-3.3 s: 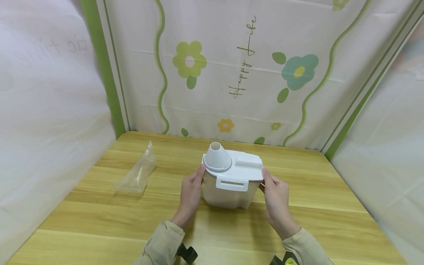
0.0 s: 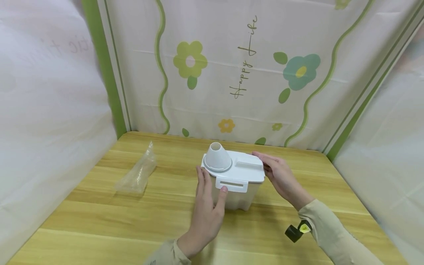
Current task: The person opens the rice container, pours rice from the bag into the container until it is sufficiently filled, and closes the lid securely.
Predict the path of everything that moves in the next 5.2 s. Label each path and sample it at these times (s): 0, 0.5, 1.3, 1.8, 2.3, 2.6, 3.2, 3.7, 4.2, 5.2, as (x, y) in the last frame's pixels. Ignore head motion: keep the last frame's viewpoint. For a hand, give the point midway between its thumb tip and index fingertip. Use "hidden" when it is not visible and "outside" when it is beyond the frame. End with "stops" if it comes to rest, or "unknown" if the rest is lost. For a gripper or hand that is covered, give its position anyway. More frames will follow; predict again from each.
left hand: (215, 177) (214, 172) (217, 168) (220, 166) (219, 164) (218, 162) (220, 160) (222, 160) (216, 160) (211, 169)
right hand: (257, 155) (256, 162) (257, 170) (258, 170) (255, 173) (254, 173) (252, 177) stops

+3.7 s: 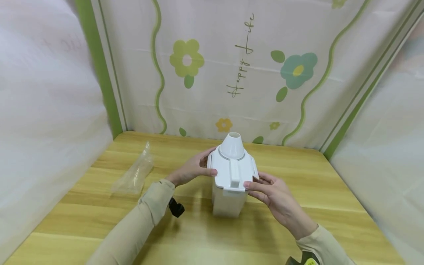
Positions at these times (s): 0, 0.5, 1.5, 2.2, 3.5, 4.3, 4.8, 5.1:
left hand: (220, 160) (214, 160) (209, 169) (214, 171) (212, 171) stops

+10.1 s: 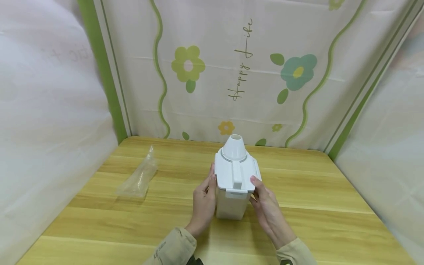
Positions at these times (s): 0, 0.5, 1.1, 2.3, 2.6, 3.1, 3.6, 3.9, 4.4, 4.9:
right hand: (250, 180) (248, 180) (247, 180) (258, 171) (255, 171) (254, 171) stops

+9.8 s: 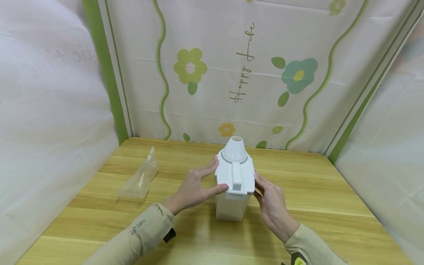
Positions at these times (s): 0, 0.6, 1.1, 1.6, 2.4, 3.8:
right hand: (253, 174) (253, 175) (253, 175) (252, 175) (253, 175) (249, 182)

